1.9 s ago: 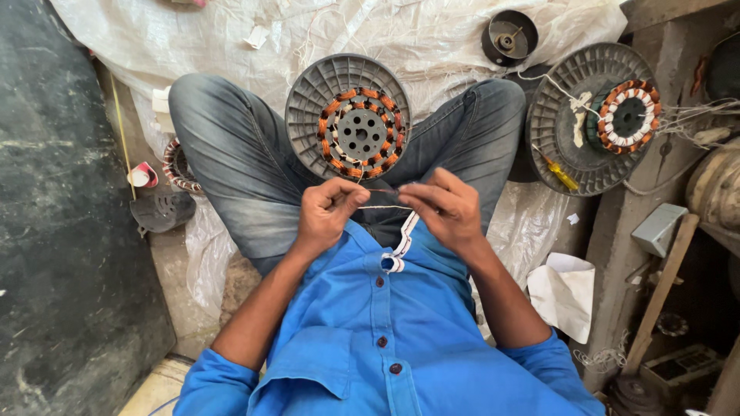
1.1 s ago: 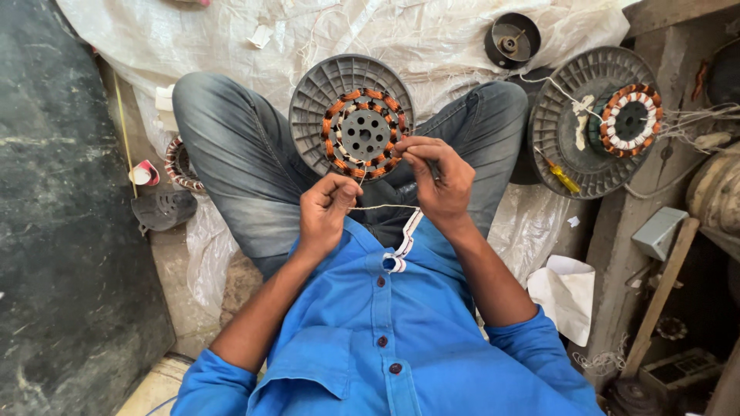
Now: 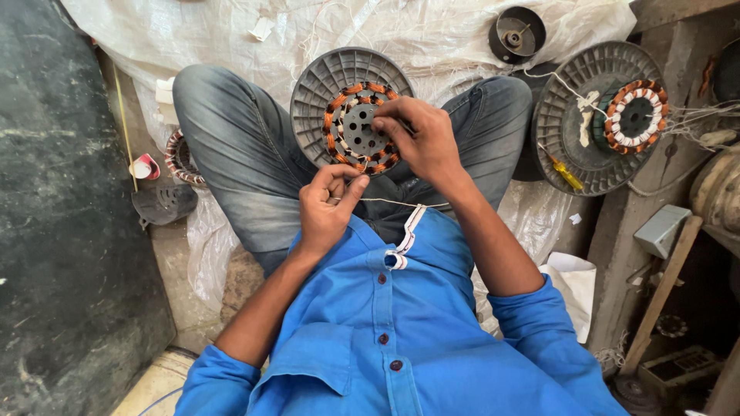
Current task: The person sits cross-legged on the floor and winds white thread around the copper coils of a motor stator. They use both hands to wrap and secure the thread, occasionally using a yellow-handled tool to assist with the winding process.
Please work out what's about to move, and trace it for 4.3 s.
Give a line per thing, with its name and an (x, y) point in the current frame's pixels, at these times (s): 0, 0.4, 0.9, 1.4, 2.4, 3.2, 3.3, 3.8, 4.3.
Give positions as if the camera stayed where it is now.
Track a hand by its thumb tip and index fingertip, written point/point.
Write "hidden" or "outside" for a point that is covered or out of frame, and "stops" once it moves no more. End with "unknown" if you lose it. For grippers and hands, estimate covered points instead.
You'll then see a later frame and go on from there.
white thread: (382, 200) (383, 198) (388, 198) (391, 193) (346, 185) (368, 167) (366, 163) (366, 144) (362, 124)
thin wire needle: (369, 134) (365, 137) (369, 139) (371, 133) (367, 174) (381, 166) hidden hidden hidden
left hand: (362, 179)/(357, 177) (366, 179)/(360, 170) (375, 175)/(372, 166) (374, 174)/(372, 162) (386, 204)/(388, 199) (346, 162)/(363, 179) (345, 159)/(360, 177) (352, 95)/(344, 89) (361, 175)/(357, 161)
right hand: (380, 119)/(383, 113) (380, 123)/(378, 116) (376, 129)/(378, 119) (378, 125)/(380, 116) (394, 185)/(381, 177) (402, 188)/(401, 173) (371, 192)/(365, 179) (374, 183)/(378, 175) (370, 149)/(376, 142)

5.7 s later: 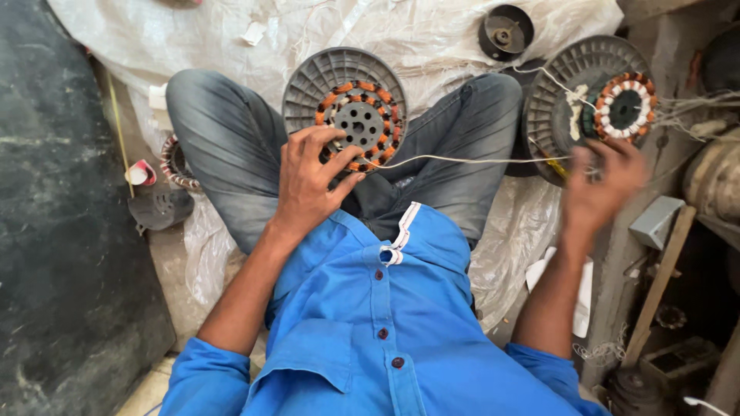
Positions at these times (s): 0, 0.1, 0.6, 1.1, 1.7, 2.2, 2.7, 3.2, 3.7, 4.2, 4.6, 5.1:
white thread: (462, 159) (466, 174) (447, 195) (437, 200) (445, 201) (450, 213) (517, 222) (382, 206) (379, 199) stops
thin wire needle: hidden hidden hidden hidden hidden hidden hidden (371, 173) (382, 187) (376, 188) (383, 183) (380, 175)
left hand: (360, 178)/(357, 153) (361, 179)/(359, 152) (363, 176)/(361, 150) (360, 178)/(362, 154) (368, 210)/(380, 192) (386, 228)/(383, 216) (386, 218)/(384, 209) (372, 196)/(376, 179) (362, 187)/(364, 189) (371, 189)/(367, 190) (371, 191)/(362, 193) (356, 184)/(355, 186)
right hand: (570, 150)/(584, 145) (498, 154)/(515, 138) (379, 197)/(377, 192) (368, 203)/(365, 201) (370, 220)/(368, 215) (551, 206)/(550, 201) outside (392, 183)/(381, 167) (399, 195)/(399, 176) (382, 197)/(381, 180) (392, 187)/(398, 181) (392, 181)/(400, 177)

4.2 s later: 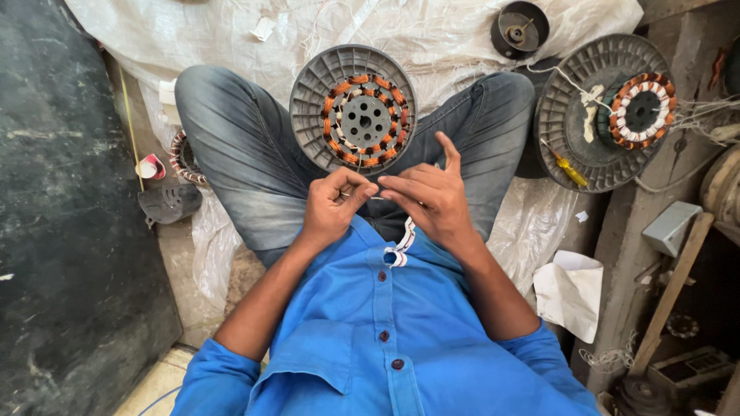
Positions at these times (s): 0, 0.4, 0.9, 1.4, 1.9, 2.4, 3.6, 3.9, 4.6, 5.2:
white thread: (379, 198) (386, 199) (384, 196) (396, 195) (389, 195) (382, 196) (385, 194) (385, 192) (380, 185) (356, 171)
thin wire needle: (379, 186) (387, 180) (383, 173) (391, 171) (383, 171) (377, 143) (365, 133) (364, 133) (367, 153) (369, 180)
left hand: (375, 187)/(370, 187) (374, 188)/(366, 190) (360, 181)/(358, 183) (384, 194)/(376, 194) (370, 182)/(368, 187) (352, 176)/(356, 175) (357, 178)/(354, 171) (356, 171)/(349, 160) (364, 166)/(360, 159) (375, 202)/(379, 197)
right hand: (386, 194)/(385, 178) (396, 184)/(402, 179) (396, 179)/(404, 174) (407, 174)/(414, 170) (400, 173)/(410, 170) (391, 140)/(400, 138) (371, 122)/(378, 117) (372, 121)/(380, 116) (368, 143)/(375, 130) (386, 189)/(374, 170)

